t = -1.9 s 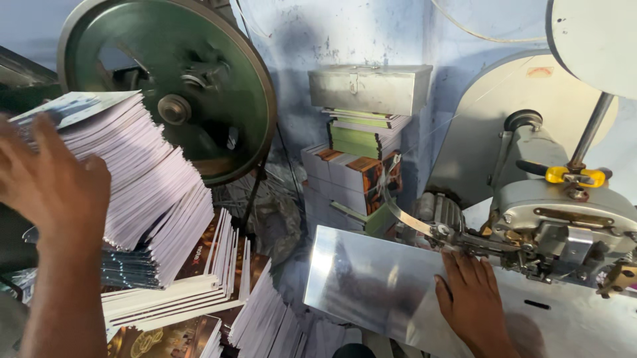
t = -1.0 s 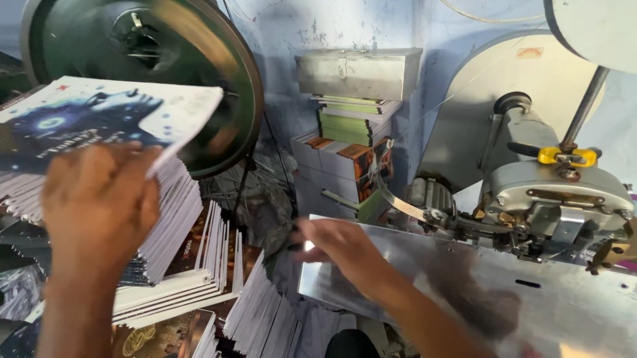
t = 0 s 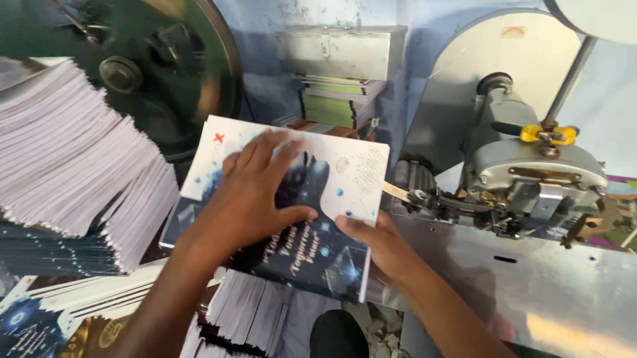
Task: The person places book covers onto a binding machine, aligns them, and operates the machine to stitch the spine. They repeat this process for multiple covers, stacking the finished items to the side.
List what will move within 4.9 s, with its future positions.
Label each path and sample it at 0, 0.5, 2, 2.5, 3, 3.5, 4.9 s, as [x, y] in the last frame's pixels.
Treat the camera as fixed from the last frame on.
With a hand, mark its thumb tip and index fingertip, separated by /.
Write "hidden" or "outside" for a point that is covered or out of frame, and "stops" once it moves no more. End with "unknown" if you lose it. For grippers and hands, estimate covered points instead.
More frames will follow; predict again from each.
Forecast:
blue and white notebook with face cover: [282, 207] [345, 229] [364, 257] [328, 257] [319, 249] [290, 232] [336, 247]
left hand: [311, 214]/[298, 147] [360, 197]/[359, 157] [301, 268]/[298, 236] [272, 273]/[271, 240] [262, 270]/[262, 242] [176, 245]/[223, 249] [290, 216]/[289, 213]
right hand: [343, 221]/[331, 209] [405, 238]/[393, 225] [434, 264]/[429, 244] [432, 259]/[437, 212] [397, 301]/[391, 274] [357, 287]/[343, 275] [380, 228]/[388, 244]

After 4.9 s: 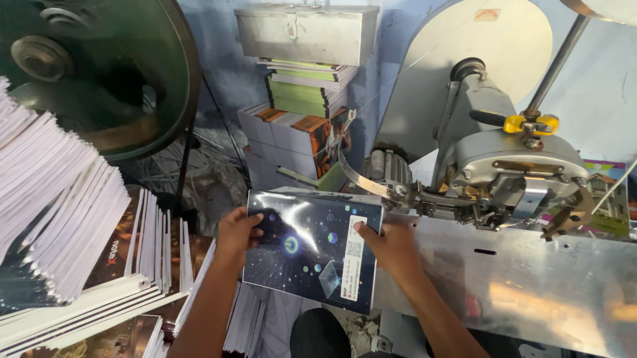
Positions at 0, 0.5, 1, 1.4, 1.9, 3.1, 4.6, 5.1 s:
blue and white notebook with face cover: [312, 249] [315, 250] [330, 255] [353, 257] [401, 264] [431, 269] [431, 270] [452, 273]
left hand: [260, 217]/[259, 213] [266, 220]/[266, 214] [279, 223]/[261, 195] [302, 225]/[289, 193] [343, 229]/[331, 199] [369, 237]/[356, 206] [369, 237]/[362, 204] [390, 240]/[388, 217]
right hand: [358, 227]/[367, 242] [361, 227]/[373, 243] [387, 225]/[397, 253] [415, 227]/[425, 252] [467, 233]/[473, 254] [502, 247]/[505, 218] [501, 246]/[507, 219] [505, 250]/[512, 218]

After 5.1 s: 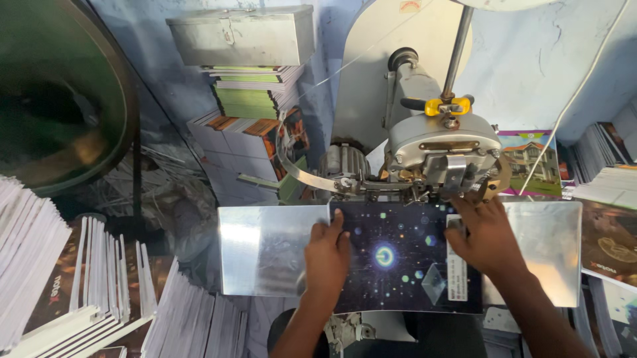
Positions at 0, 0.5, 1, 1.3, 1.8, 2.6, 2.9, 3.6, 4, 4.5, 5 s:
blue and white notebook with face cover: [405, 257] [434, 256] [434, 258] [468, 256] [485, 255] [490, 256] [494, 257] [576, 257] outside [617, 246] [615, 243]
left hand: [345, 234]/[341, 212] [371, 232]/[368, 210] [374, 234]/[369, 211] [404, 234]/[399, 211] [414, 241]/[413, 213] [419, 242]/[419, 215] [425, 252]/[422, 215] [587, 301]/[550, 269] outside [545, 224]/[546, 233] [537, 215]/[542, 218]
right hand: [450, 228]/[452, 196] [461, 229]/[464, 196] [459, 230]/[466, 198] [439, 227]/[447, 200] [452, 224]/[459, 198] [459, 225]/[466, 200] [480, 237]/[485, 209] [593, 269]/[597, 250] [634, 341]/outside [621, 321]/outside outside

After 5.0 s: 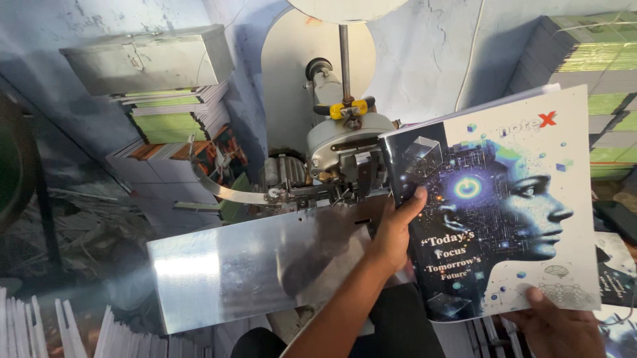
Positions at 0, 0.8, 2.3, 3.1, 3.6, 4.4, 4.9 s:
blue and white notebook with face cover: [493, 204] [554, 250] [580, 322] hidden hidden hidden hidden
left hand: [423, 192]/[432, 193] [432, 243]/[437, 236] [406, 246]/[408, 233] [312, 250]/[305, 226] [183, 264]/[163, 239] outside outside
right hand: [532, 289]/[539, 262] [583, 305]/[592, 296] [445, 202]/[462, 178] [344, 226]/[353, 199] [325, 228]/[331, 204] [329, 230]/[336, 202] [331, 233]/[337, 202]

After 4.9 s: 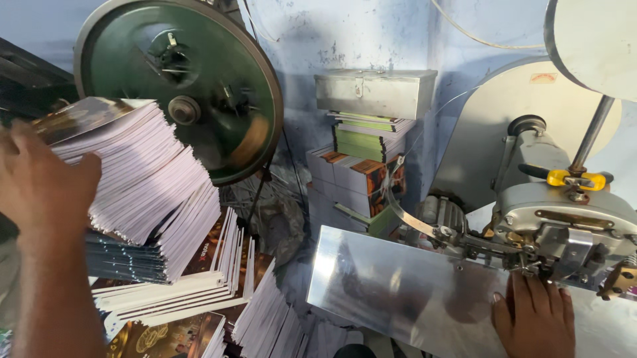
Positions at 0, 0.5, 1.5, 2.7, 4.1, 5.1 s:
brown notebook with gold brain cover: [72, 119] [88, 126] [138, 149] [324, 210] [411, 270] [347, 268]
left hand: [86, 165]/[35, 140] [98, 164]/[101, 156] [197, 207]/[203, 181] [327, 180]/[332, 134] [338, 216]/[340, 217] [294, 280]/[297, 263]
right hand: [497, 300]/[517, 271] [439, 312]/[442, 292] [233, 160]/[216, 171] [384, 231]/[377, 211] [485, 299]/[473, 278] [455, 318]/[447, 276]

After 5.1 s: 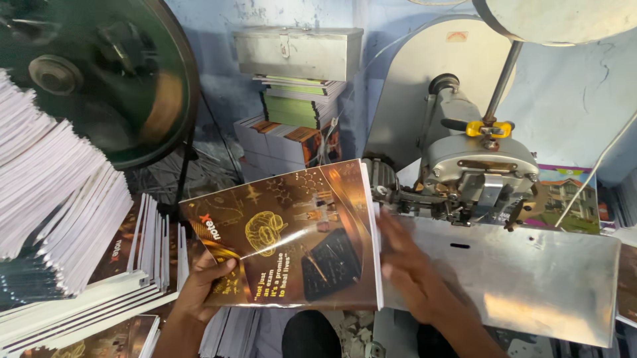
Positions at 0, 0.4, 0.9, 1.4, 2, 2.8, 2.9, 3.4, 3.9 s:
brown notebook with gold brain cover: [289, 241] [277, 241] [241, 230] [273, 233] [301, 245] [320, 254] [326, 255] [371, 258] [403, 264]
left hand: [234, 262]/[236, 244] [213, 260]/[219, 247] [124, 248]/[158, 239] [202, 227]/[207, 216] [257, 212]/[258, 210] [276, 216]/[265, 220] [282, 217]/[271, 220] [322, 219]/[310, 226] [351, 223]/[342, 225]
right hand: [390, 268]/[381, 232] [355, 299]/[343, 282] [305, 282]/[293, 269] [324, 241]/[316, 233] [355, 221]/[357, 237] [375, 224]/[381, 241] [384, 224]/[390, 243] [431, 227]/[440, 244] [466, 235]/[480, 252]

